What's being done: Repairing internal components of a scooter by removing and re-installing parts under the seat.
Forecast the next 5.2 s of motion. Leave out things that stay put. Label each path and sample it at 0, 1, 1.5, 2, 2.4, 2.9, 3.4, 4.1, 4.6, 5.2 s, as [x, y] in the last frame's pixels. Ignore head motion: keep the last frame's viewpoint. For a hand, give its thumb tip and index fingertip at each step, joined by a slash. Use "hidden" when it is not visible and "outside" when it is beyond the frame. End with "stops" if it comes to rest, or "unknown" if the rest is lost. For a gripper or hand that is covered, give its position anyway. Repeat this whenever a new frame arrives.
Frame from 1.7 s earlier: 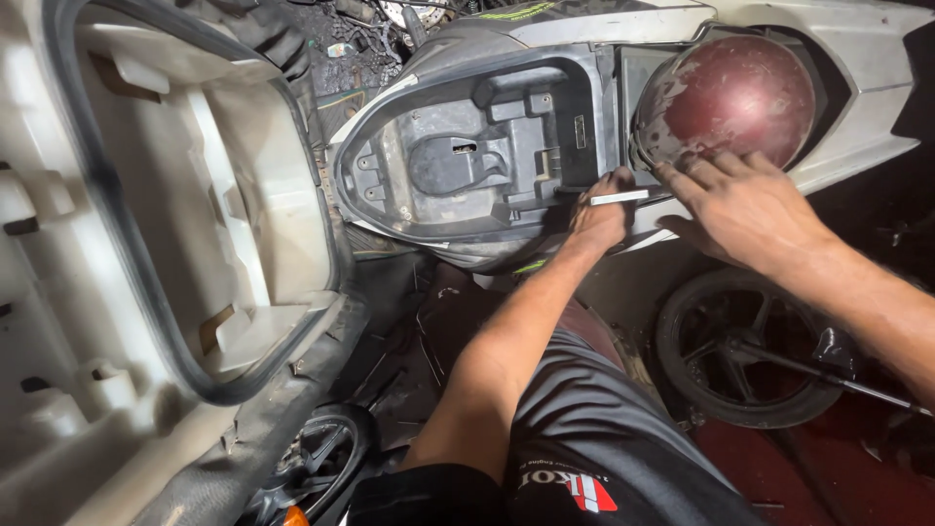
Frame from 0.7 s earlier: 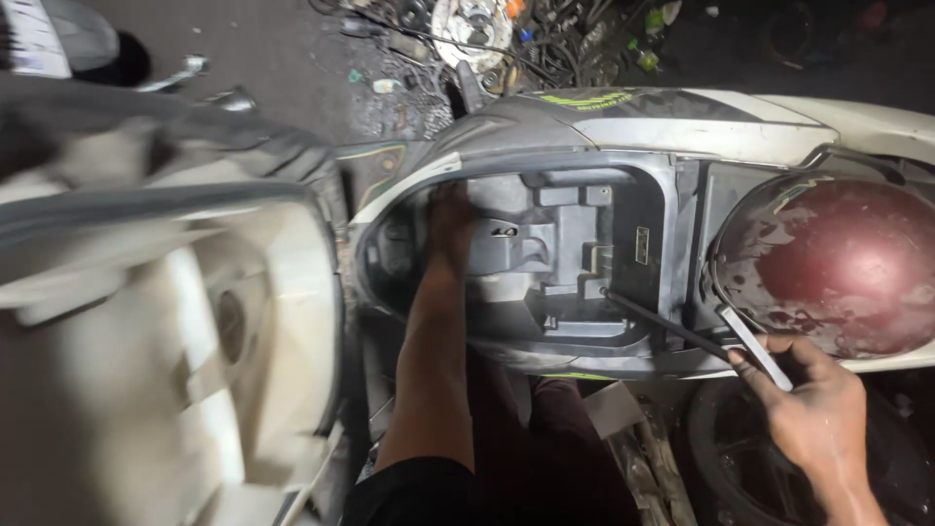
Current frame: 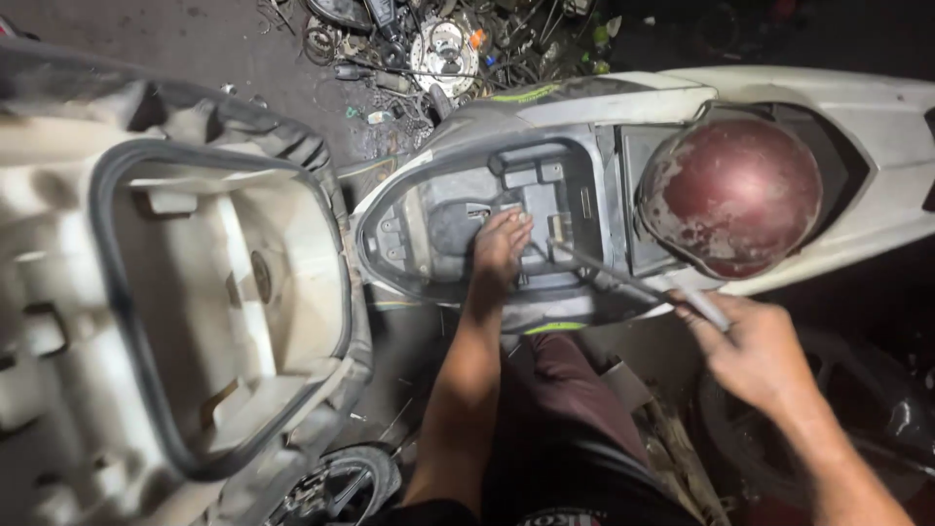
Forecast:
metal T-handle socket wrench: [643, 288] [659, 309] [626, 272] [615, 237] [615, 236] [666, 144] [659, 143] [642, 141] [651, 135] [659, 153]
small metal bolt: [523, 218] [540, 214] [572, 201] [565, 182] [567, 182] hidden hidden hidden hidden hidden
left hand: [510, 221]/[517, 212] [532, 214]/[537, 206] [573, 203]/[569, 195] [573, 185]/[564, 177] [573, 186]/[570, 182] [639, 163]/[641, 155] [638, 160]/[635, 146] [635, 168]/[634, 145] [639, 146]/[641, 141] [628, 134]/[641, 146]
right hand: [691, 322]/[685, 299] [725, 343]/[703, 333] [654, 310]/[652, 286] [627, 256]/[626, 241] [633, 258]/[623, 232] [642, 125]/[636, 159] [678, 135]/[690, 120] [645, 150]/[652, 128] [664, 143]/[685, 128] [670, 145]/[692, 143]

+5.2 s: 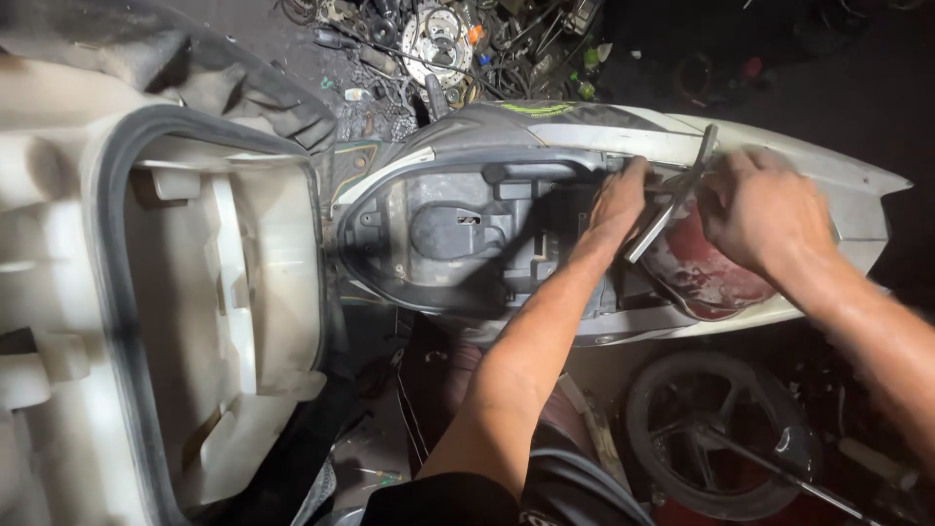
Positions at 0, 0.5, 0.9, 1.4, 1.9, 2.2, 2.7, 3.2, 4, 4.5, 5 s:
metal T-handle socket wrench: [672, 190] [674, 181] [670, 178] [670, 173] [669, 178] [673, 161] [655, 175] [609, 172] [460, 370] [453, 318] [396, 300]
small metal bolt: hidden hidden hidden hidden hidden hidden hidden hidden hidden [398, 271] [417, 238]
left hand: [640, 164]/[647, 177] [633, 194]/[632, 173] [634, 187]/[642, 161] [629, 182]/[637, 165] [633, 179]/[635, 169] [631, 184]/[636, 163] [644, 186]/[639, 162] [547, 248]/[536, 235] [443, 361]/[446, 335] [430, 284]/[408, 303] [397, 282]/[373, 303]
right hand: [697, 188]/[711, 187] [679, 177]/[696, 140] [682, 151]/[691, 186] [687, 176]/[711, 155] [685, 155]/[707, 138] [660, 164]/[686, 179] [682, 181]/[691, 168] [648, 180]/[642, 157] [551, 411]/[517, 386] [405, 266]/[397, 266] [422, 237]/[419, 232]

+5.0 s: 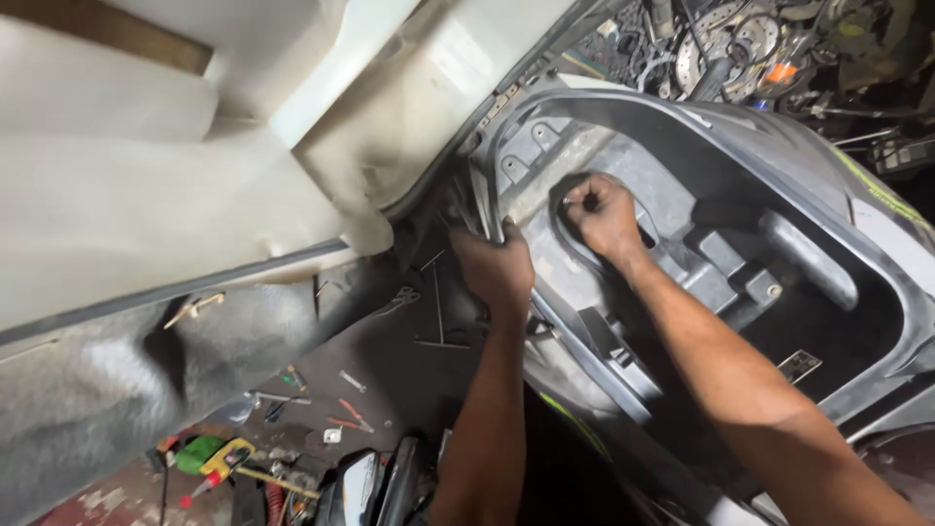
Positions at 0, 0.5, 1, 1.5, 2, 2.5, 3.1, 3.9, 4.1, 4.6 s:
metal T-handle socket wrench: [494, 241] [491, 218] [487, 216] [487, 218] [486, 216] [487, 218] [485, 218] stops
small metal bolt: [568, 202] [558, 144] [546, 123] stops
small metal bolt: hidden hidden hidden hidden hidden hidden hidden hidden [515, 196] [508, 148]
left hand: [516, 223]/[468, 220] [512, 218]/[479, 218] [511, 216]/[481, 217] [509, 217]/[481, 219] [509, 216]/[482, 217] [509, 216]/[482, 218] [506, 216]/[479, 214] [513, 210]/[476, 215] stops
right hand: [575, 205]/[577, 197] [557, 145]/[566, 133] [546, 134]/[548, 123] [547, 137]/[541, 123] [547, 138]/[547, 123] [542, 128]/[546, 125] [539, 125]/[547, 123] [520, 186]/[522, 182] [512, 213]/[517, 205] [525, 161]/[513, 145]

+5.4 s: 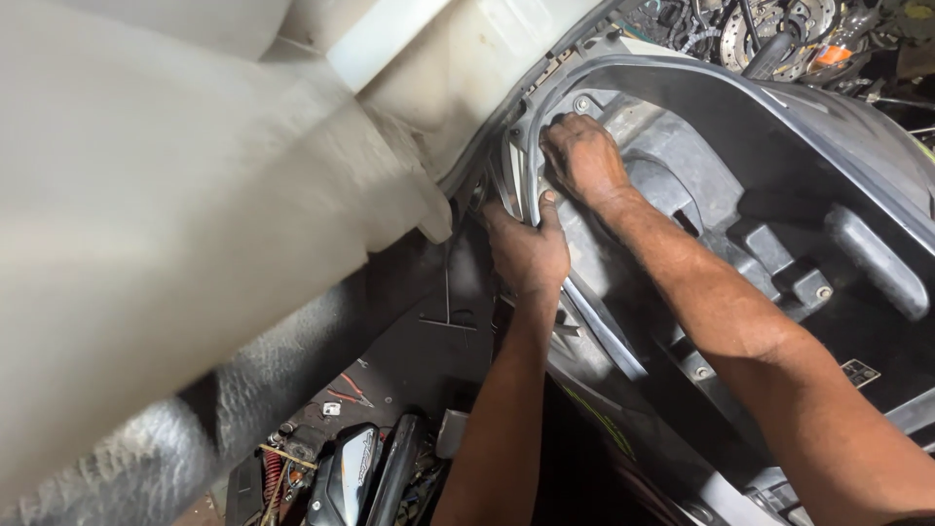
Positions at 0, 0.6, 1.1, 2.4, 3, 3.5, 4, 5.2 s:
metal T-handle socket wrench: [517, 202] [516, 205] [517, 206] [656, 179] [543, 143] [544, 146] [606, 88] [604, 90]
left hand: [550, 197]/[508, 202] [548, 196]/[505, 203] [550, 199]/[498, 206] [570, 169]/[588, 136] [544, 155]/[541, 125] [596, 145]/[592, 103] [637, 118]/[622, 77] [587, 130]/[594, 100]
right hand: [549, 154]/[550, 144] [547, 151]/[546, 139] [544, 149]/[552, 141] [740, 220]/[712, 173] [645, 148]/[631, 128] [622, 120]/[621, 91] [754, 73]/[773, 61] [652, 89]/[704, 75]

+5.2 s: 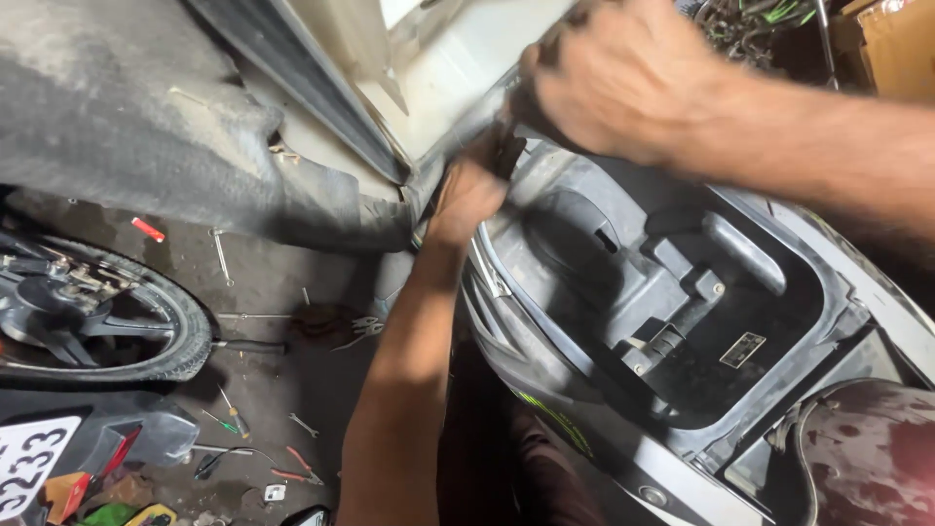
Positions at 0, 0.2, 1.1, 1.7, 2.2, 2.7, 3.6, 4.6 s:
metal T-handle socket wrench: [514, 105] [510, 83] [531, 106] [554, 116] [556, 118] [554, 120] [549, 109] [628, 149]
left hand: [509, 148]/[511, 124] [519, 141]/[508, 137] [503, 149]/[508, 128] [524, 126]/[530, 108] [524, 121]/[529, 112] [517, 126]/[523, 120] [533, 110]/[538, 107] [557, 152]/[580, 131]
right hand: [539, 83]/[574, 80] [536, 98]/[583, 95] [545, 117]/[527, 101] [575, 68]/[576, 51] [576, 70]/[574, 50] [569, 73]/[578, 59] [601, 78]/[617, 71] [678, 149]/[667, 117]

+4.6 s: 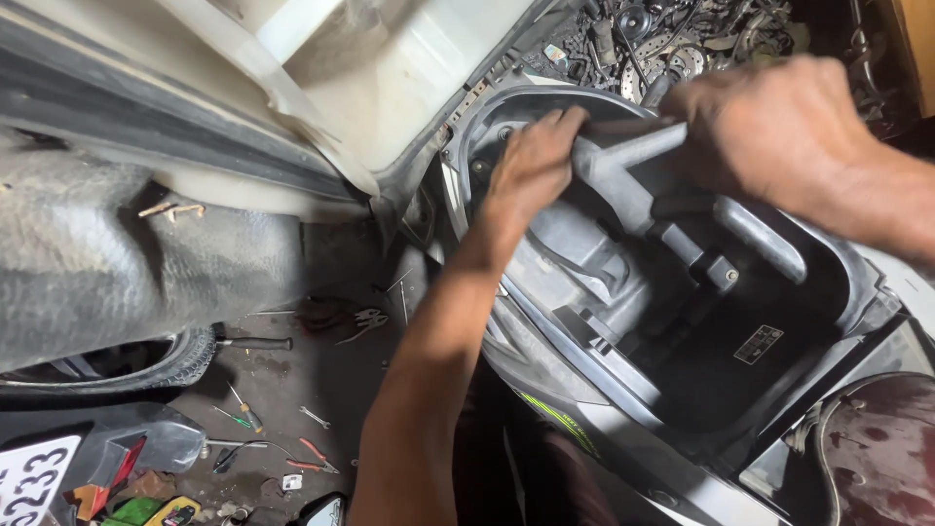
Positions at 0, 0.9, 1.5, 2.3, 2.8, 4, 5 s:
metal T-handle socket wrench: [636, 140] [612, 68] [615, 48] [580, 87] [561, 112] [538, 99] [531, 138]
left hand: [556, 143]/[581, 118] [585, 73]/[592, 58] [591, 53]/[594, 17] [582, 86]/[591, 49] [566, 113]/[581, 86] [551, 240]/[540, 242] [540, 230]/[529, 230]
right hand: [693, 142]/[679, 105] [591, 39]/[625, 41] [605, 14]/[590, 2] [641, 82]/[663, 86] [611, 88]/[604, 66] [583, 66]/[568, 43] [587, 125]/[579, 98]

